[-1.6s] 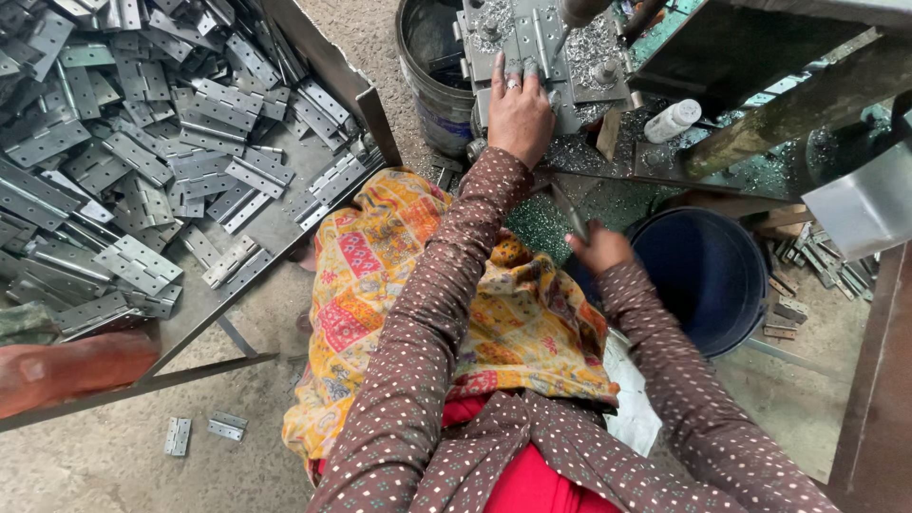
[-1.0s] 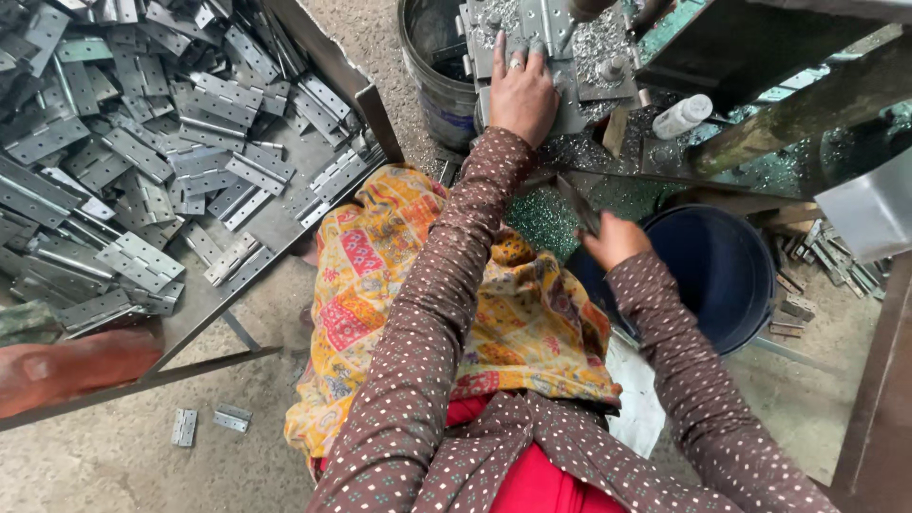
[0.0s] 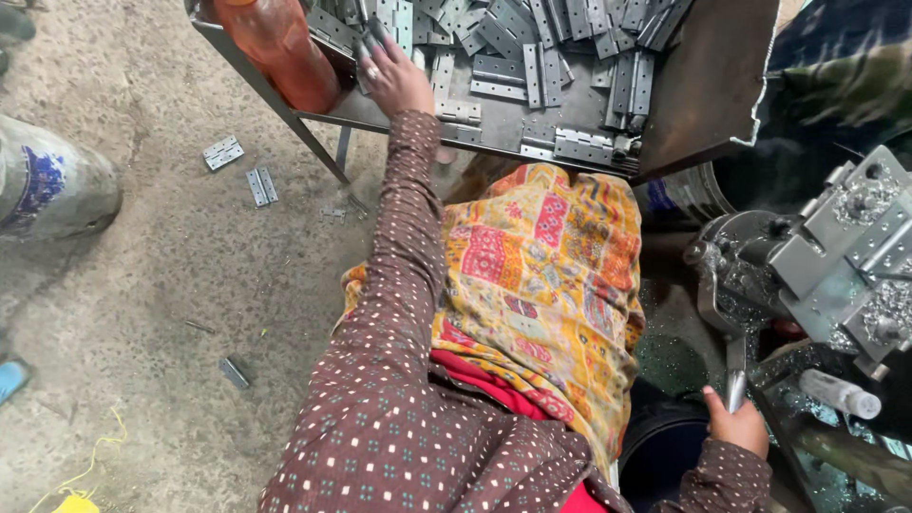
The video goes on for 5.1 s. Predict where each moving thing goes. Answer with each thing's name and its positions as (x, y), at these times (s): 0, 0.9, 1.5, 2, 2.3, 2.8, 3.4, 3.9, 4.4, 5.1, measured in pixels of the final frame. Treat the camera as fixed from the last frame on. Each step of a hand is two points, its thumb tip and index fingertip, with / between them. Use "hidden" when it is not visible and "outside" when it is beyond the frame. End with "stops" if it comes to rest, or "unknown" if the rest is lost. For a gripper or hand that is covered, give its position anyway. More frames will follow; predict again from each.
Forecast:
metal machine lever: (737, 356) (736, 360) (749, 364) (745, 363) (746, 360) (759, 380) (760, 382) (709, 367) (718, 368) (729, 376)
steel butt hinge: hidden (415, 62) (448, 73) (448, 72) (523, 105) outside (880, 298) (898, 293) (902, 274) outside
left hand: (400, 54)/(379, 32) (399, 75)/(393, 64) (428, 76)/(423, 68) (432, 85)/(426, 69) (516, 110)/(509, 76) (880, 307)/outside (866, 333)/(872, 295) (854, 321)/(868, 296) (858, 293)/(867, 281) (864, 286)/(876, 270)
right hand: (704, 390)/(715, 414) (707, 391)/(724, 413) (720, 395)/(731, 416) (716, 382)/(733, 400) (721, 381)/(736, 396) (735, 397)/(749, 416) (736, 396)/(756, 418) (687, 379)/(697, 391) (698, 385)/(707, 399) (709, 388)/(720, 404)

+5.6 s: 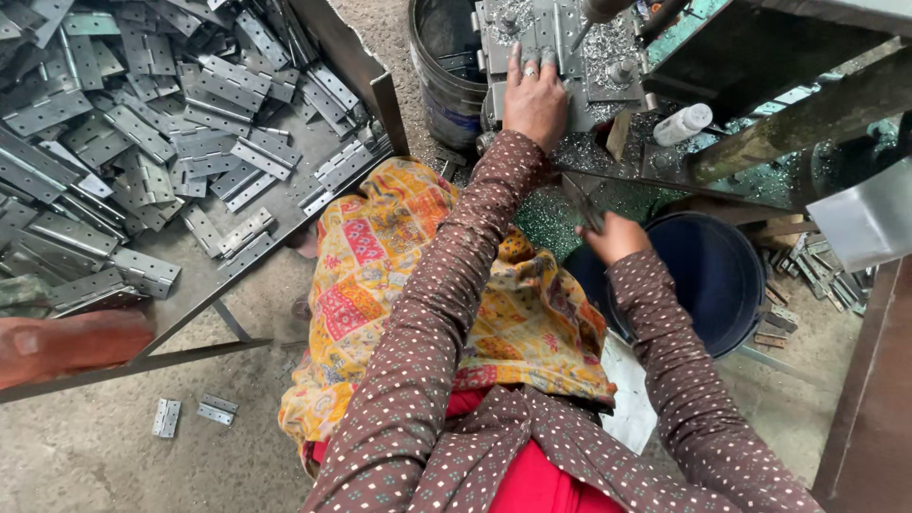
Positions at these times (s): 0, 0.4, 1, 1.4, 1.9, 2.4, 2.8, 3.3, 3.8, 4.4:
steel butt hinge: (557, 40) (557, 40) (561, 26) (572, 100) (575, 108) (512, 81) (549, 92) (566, 68) (558, 68) (566, 56)
left hand: (550, 86)/(546, 80) (549, 91)/(545, 92) (555, 71)/(550, 78) (571, 152)/(566, 133) (574, 95)/(565, 79) (551, 98)/(548, 82) (569, 129)/(529, 109) (569, 101)/(559, 81) (573, 103)/(553, 97) (571, 103)/(552, 107)
right hand: (580, 233)/(605, 229) (569, 238)/(587, 235) (570, 236)/(589, 235) (585, 225)/(614, 222) (583, 230)/(609, 227) (582, 227)/(609, 224) (583, 229)/(609, 227) (576, 235)/(596, 233) stops

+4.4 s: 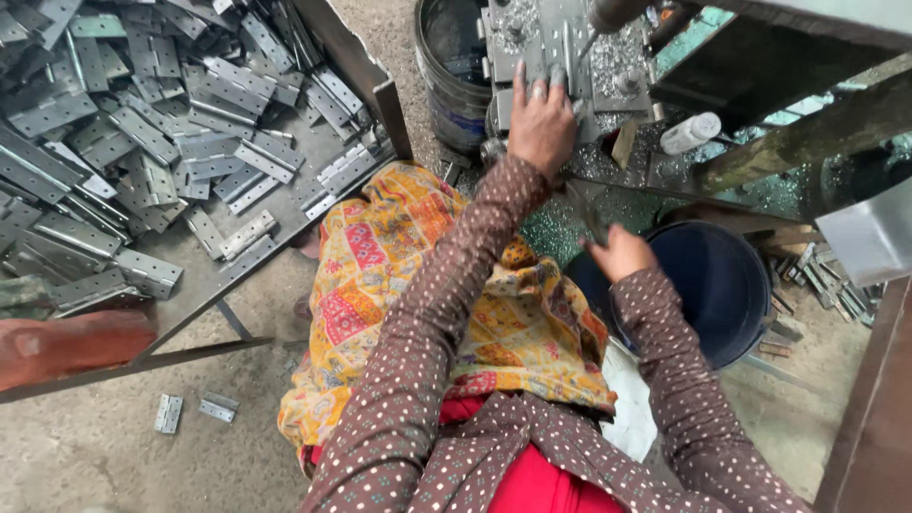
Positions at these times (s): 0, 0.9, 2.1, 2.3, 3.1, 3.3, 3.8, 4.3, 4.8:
steel butt hinge: (567, 58) (563, 32) stops
steel butt hinge: hidden hidden hidden hidden (273, 167) (451, 97) (550, 113) (568, 93) (567, 70)
left hand: (572, 106)/(552, 110) (557, 79)/(559, 64) (169, 224)/(139, 236) (166, 228)/(143, 239) (266, 183)/(264, 158) (434, 144)/(440, 130) (567, 162)/(539, 110) (595, 121)/(556, 106) (583, 107)/(556, 94)
right hand: (581, 240)/(602, 236) (573, 244)/(595, 241) (579, 247)/(602, 255) (578, 242)/(601, 250) (581, 232)/(607, 228) (585, 232)/(610, 229) (582, 238)/(610, 233) (586, 229)/(616, 227) (572, 242)/(589, 243)

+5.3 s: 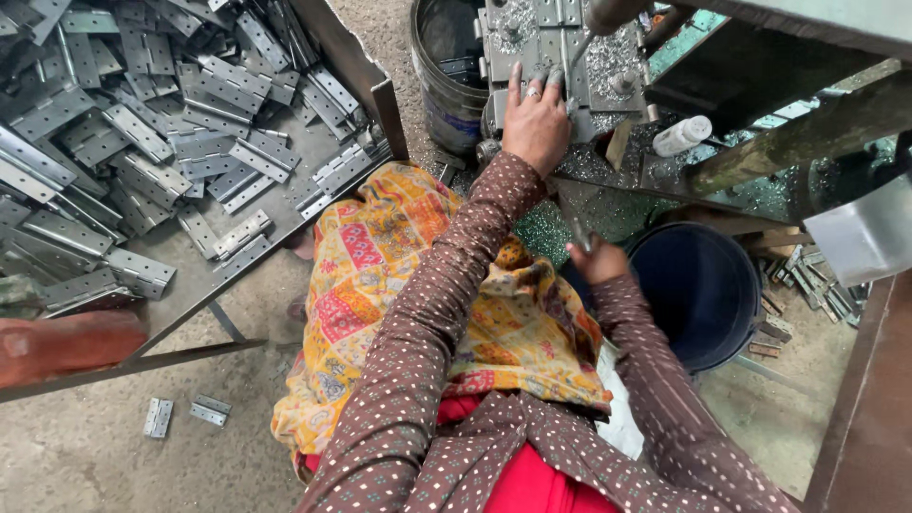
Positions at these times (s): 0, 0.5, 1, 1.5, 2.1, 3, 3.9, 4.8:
steel butt hinge: (563, 60) (560, 56) (556, 54) (564, 31) (578, 133) (566, 101) (565, 65) (563, 43)
left hand: (564, 109)/(554, 99) (555, 111)/(549, 115) (559, 99)/(550, 100) (559, 73)/(549, 81) (572, 165)/(574, 146) (578, 137)/(563, 103) (567, 101)/(559, 84) (559, 95)/(555, 88)
right hand: (568, 243)/(589, 237) (580, 246)/(603, 245) (563, 251)/(587, 252) (567, 239)/(585, 240) (580, 234)/(606, 231) (576, 235)/(604, 233) (585, 243)/(605, 239) (568, 240)/(585, 240)

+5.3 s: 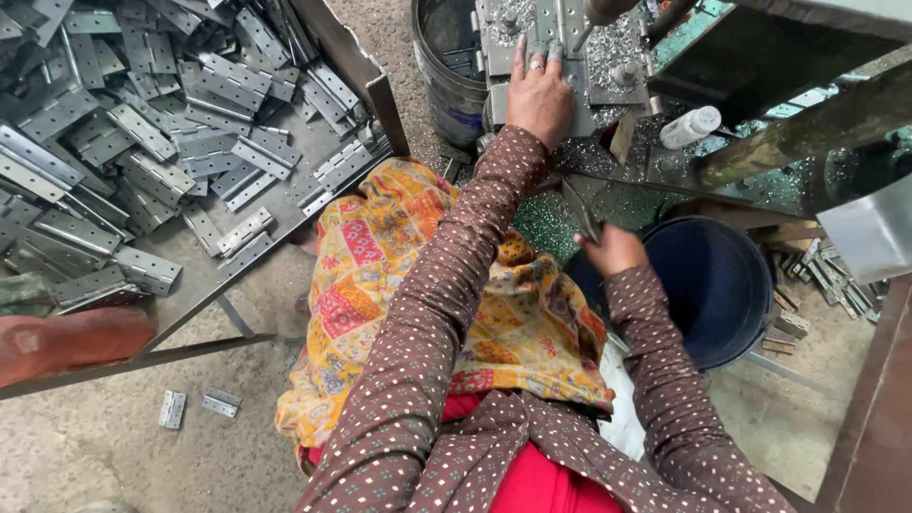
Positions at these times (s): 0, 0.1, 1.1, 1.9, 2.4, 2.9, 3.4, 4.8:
metal machine lever: (581, 211) (575, 213) (569, 197) (575, 198) (584, 191) stops
steel butt hinge: hidden hidden hidden (128, 197) (342, 123) (550, 81) (558, 64) (561, 28)
left hand: (558, 85)/(551, 94) (556, 82)/(551, 90) (161, 217)/(143, 211) (144, 202)/(129, 204) (331, 131)/(316, 117) (556, 120)/(545, 81) (558, 103)/(553, 73) (553, 84)/(552, 73)
right hand: (578, 239)/(603, 242) (572, 236)/(593, 234) (570, 234)/(595, 243) (573, 233)/(599, 237) (585, 220)/(608, 219) (579, 221)/(607, 218) (584, 220)/(611, 219) (588, 228)/(610, 225)

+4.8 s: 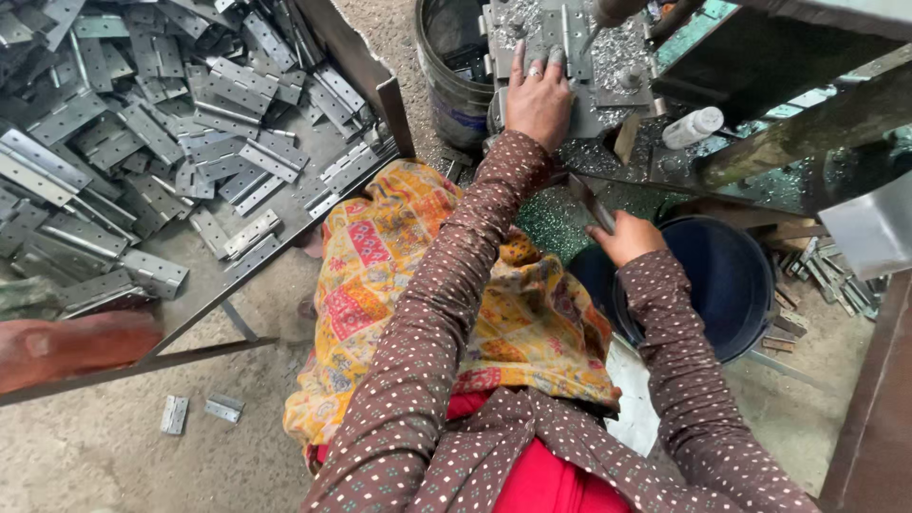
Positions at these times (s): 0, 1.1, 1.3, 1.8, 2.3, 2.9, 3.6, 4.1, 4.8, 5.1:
metal machine lever: (591, 202) (578, 217) (587, 204) (577, 221) (588, 203) (586, 207) (575, 218) (582, 209) (588, 215) (582, 217)
steel butt hinge: (566, 43) (560, 32) (558, 30) (562, 37) (580, 124) (531, 87) (565, 74) (561, 69) (565, 48) (564, 48)
left hand: (557, 97)/(557, 86) (558, 80)/(552, 83) (556, 85)/(551, 92) (557, 85)/(553, 87) (573, 164)/(576, 145) (526, 114)/(507, 83) (568, 117)/(556, 88) (560, 101)/(557, 88) stops
right hand: (592, 239)/(614, 237) (570, 244)/(591, 237) (588, 236)/(613, 233) (574, 247)/(597, 242) (585, 230)/(612, 226) (584, 235)/(609, 234) (575, 239)/(593, 237) (585, 245)/(606, 239) (588, 241)/(612, 241) (579, 243)/(598, 239)

